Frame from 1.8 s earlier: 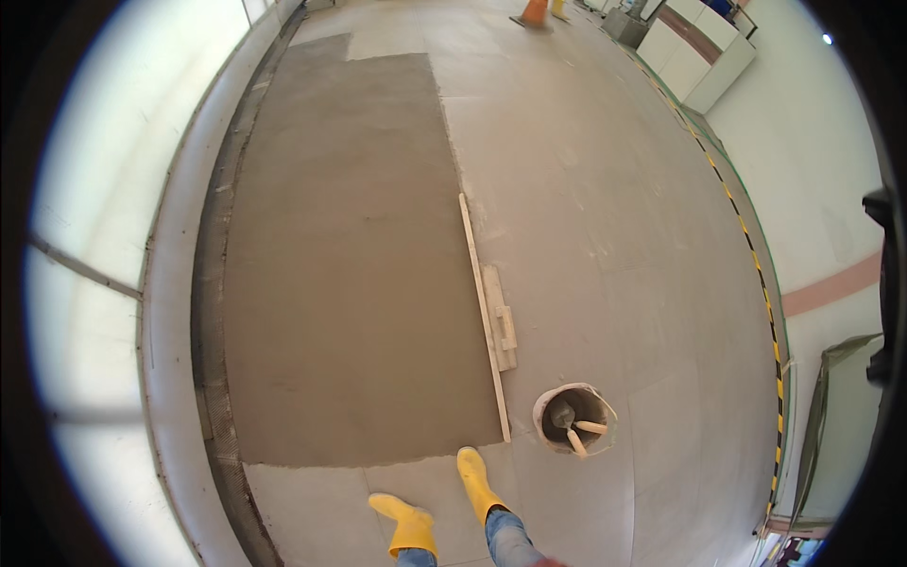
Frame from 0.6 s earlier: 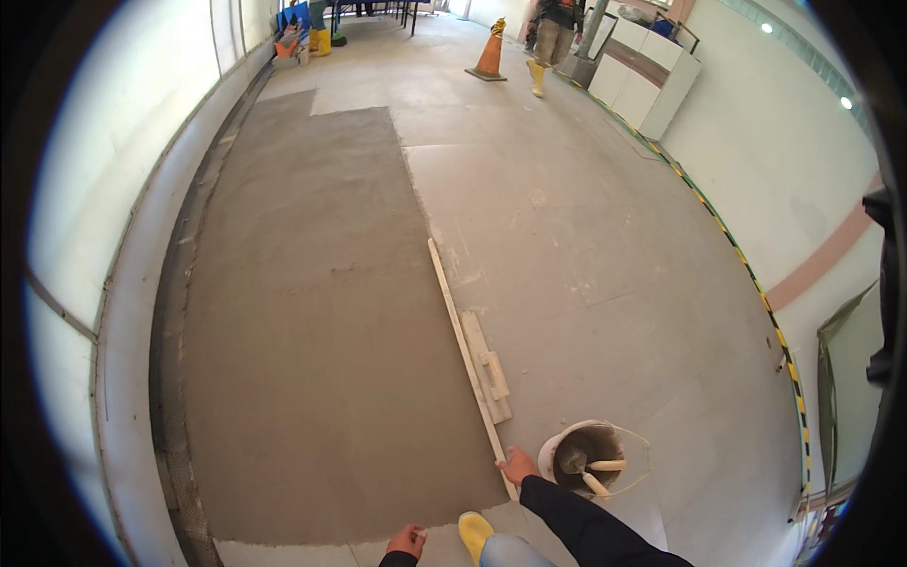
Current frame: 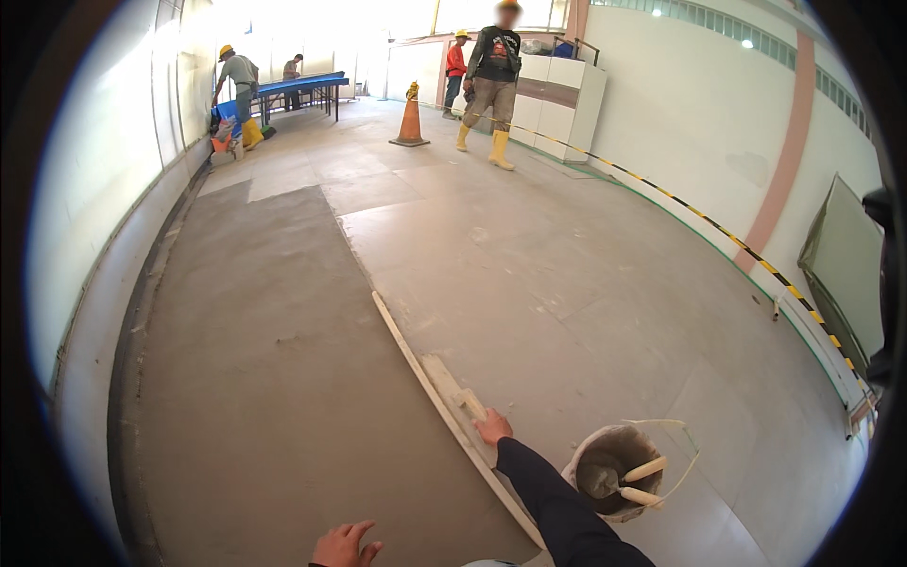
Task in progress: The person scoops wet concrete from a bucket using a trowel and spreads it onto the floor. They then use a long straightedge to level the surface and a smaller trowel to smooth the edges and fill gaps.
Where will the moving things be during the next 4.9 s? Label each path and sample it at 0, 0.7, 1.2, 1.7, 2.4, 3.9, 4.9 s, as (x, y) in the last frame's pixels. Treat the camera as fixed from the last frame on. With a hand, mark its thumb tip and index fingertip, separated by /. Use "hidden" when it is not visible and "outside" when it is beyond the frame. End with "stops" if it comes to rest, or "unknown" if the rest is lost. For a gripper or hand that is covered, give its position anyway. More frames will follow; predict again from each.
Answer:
long wooden straightedge: (449, 420) (444, 409) (478, 407) (478, 431) (382, 548) (293, 532) (235, 553)
rectangular wooden float: (461, 403) (530, 417) stops
left hand: (380, 543)/(369, 523) (408, 541)/(401, 513) (411, 551)/(399, 525) (406, 555)/(395, 527) (312, 544)/(320, 527) outside outside
right hand: (473, 422)/(487, 414) (476, 470)/(496, 454) (507, 469)/(517, 459) (500, 472)/(510, 461) (446, 559)/(433, 539) (633, 482)/(633, 467) (650, 512)/(652, 501)

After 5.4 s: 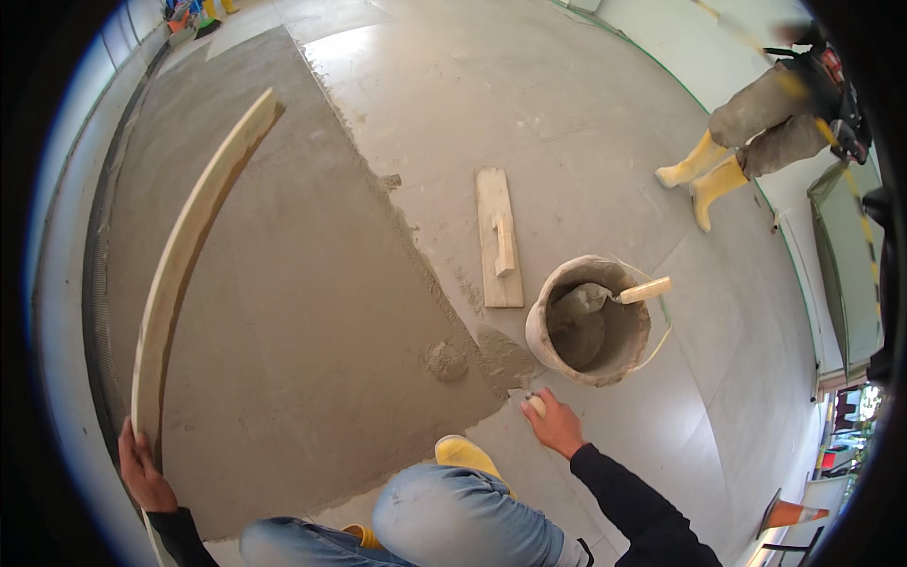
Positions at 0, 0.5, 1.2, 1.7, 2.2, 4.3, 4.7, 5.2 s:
long wooden straightedge: (153, 347) (190, 290) (260, 301) (220, 317) (198, 325) (229, 321) stops
pointed trowel with wooden handle: (519, 380) (507, 405) (481, 427) (443, 409) (414, 343) (520, 447) (530, 443) (509, 438)
left hand: (133, 433)/(127, 417) (156, 367)/(148, 344) (219, 347)/(216, 330) (186, 369)/(181, 355) (174, 381)/(169, 369) (200, 364)/(197, 350) stops
right hand: (526, 407)/(535, 398) (507, 423)/(515, 423) (470, 437)/(479, 437) (436, 412)/(429, 418) (401, 354)/(410, 358) (506, 463)/(514, 461) (524, 470)/(534, 461) (500, 447)/(499, 454)

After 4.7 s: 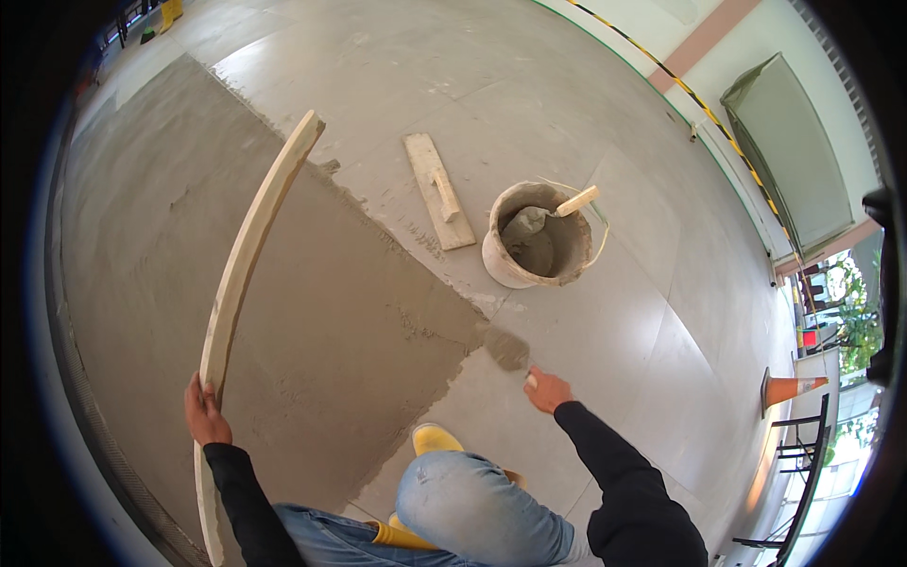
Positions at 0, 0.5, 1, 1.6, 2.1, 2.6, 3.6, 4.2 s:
long wooden straightedge: (218, 337) (215, 340) (210, 351) (211, 348) (238, 339) (184, 422) (151, 562) hidden
pointed trowel with wooden handle: (520, 363) (501, 362) (439, 334) (440, 396) (480, 385) (359, 305) (329, 260) (287, 347)
left hand: (203, 384)/(195, 374) (203, 385)/(194, 375) (199, 398)/(190, 388) (202, 395)/(194, 385) (219, 390)/(208, 376) (177, 427)/(179, 414) unknown
right hand: (523, 389)/(529, 379) (495, 372)/(496, 381) (439, 336)/(442, 347) (454, 403)/(463, 408) (484, 408)/(494, 402) (388, 341)/(391, 315) (345, 285)/(365, 270) (299, 357)/(314, 338)

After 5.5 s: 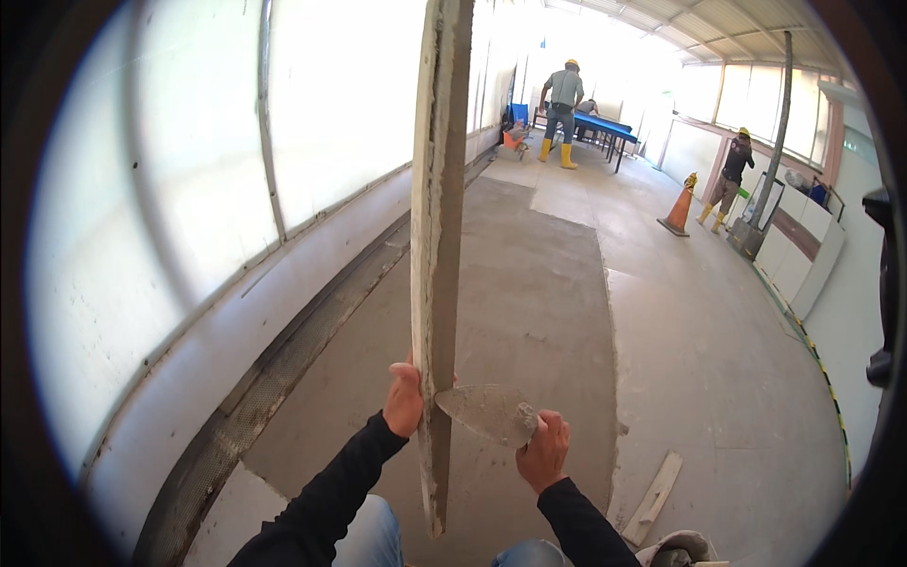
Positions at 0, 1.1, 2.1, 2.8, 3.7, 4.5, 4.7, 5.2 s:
long wooden straightedge: (437, 269) (386, 350) (374, 368) (540, 434) outside outside stops
pointed trowel with wooden handle: (510, 421) (516, 487) (534, 495) hidden outside outside (516, 528) (448, 474)
left hand: (403, 370)/(434, 344) (310, 311)/(363, 306) (288, 319)/(241, 275) (508, 367)/(516, 369) (460, 420)/(455, 415) outside/(487, 566) (510, 563)/(508, 549) (455, 508)/(450, 500)
right hand: (524, 430)/(531, 420) (523, 503)/(524, 493) (533, 517)/(539, 516) (567, 559)/(604, 542) outside outside (533, 547)/(532, 544) (643, 507)/(655, 513)

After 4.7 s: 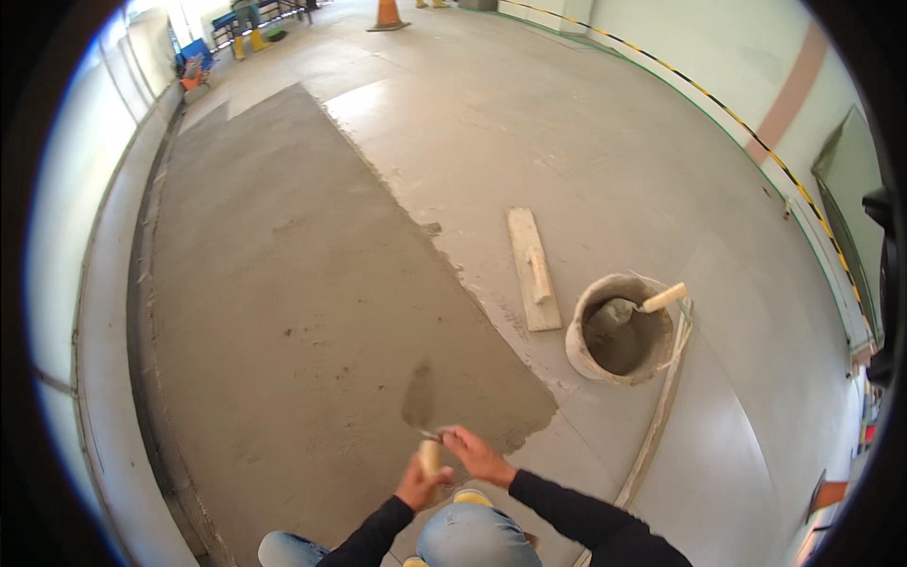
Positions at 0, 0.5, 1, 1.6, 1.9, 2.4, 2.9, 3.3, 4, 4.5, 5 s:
rectangular wooden float: (534, 269) (533, 270) (367, 353) (363, 539) (366, 549) (366, 549) (366, 549) (366, 549) (366, 549) (368, 549) (370, 525)
pointed trowel with wooden handle: (424, 422) (310, 443) (140, 551) outside (178, 557) outside hidden hidden outside outside (238, 507)
left hand: (446, 470)/(435, 453) (334, 480)/(329, 471) (157, 544)/(157, 538) outside (204, 564)/(194, 557) outside outside outside outside outside (287, 543)/(268, 522)
right hand: (450, 436)/(451, 428) (534, 287)/(553, 282) (407, 369)/(398, 350) (387, 544)/(388, 529) (385, 513)/(387, 504) outside outside outside outside (394, 554)/(386, 539) (366, 531)/(366, 514)

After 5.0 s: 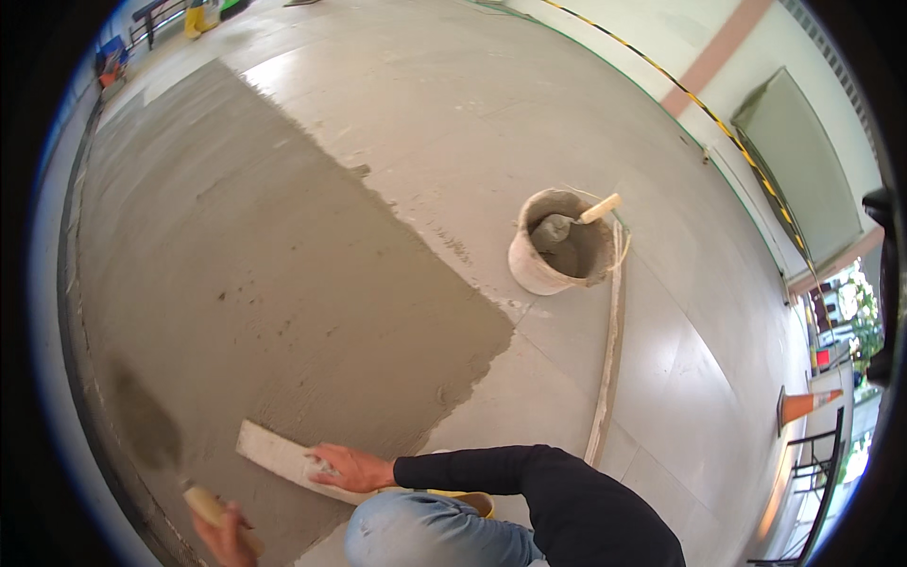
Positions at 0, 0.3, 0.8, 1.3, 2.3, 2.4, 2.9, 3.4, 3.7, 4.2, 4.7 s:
rectangular wooden float: (315, 466) (315, 470) (308, 468) (263, 463) outside outside stops
pointed trowel with wooden handle: (177, 475) (434, 375) (582, 254) (584, 252) (243, 474) (237, 481) (204, 524) (223, 531) (230, 514) (211, 510) (201, 530)
left hand: (232, 504)/(209, 484) (382, 443)/(344, 402) (306, 466)/(288, 469) (269, 484)/(253, 472) outside outside outside stops
right hand: (313, 475)/(310, 456) (427, 375)/(413, 356) (588, 256)/(593, 256) (599, 263)/(611, 267) (248, 470)/(242, 458) (239, 478)/(233, 467) (201, 522)/(196, 510) (219, 529)/(216, 512) (222, 512)/(220, 495) (211, 508)/(207, 500) (198, 527)/(194, 515)

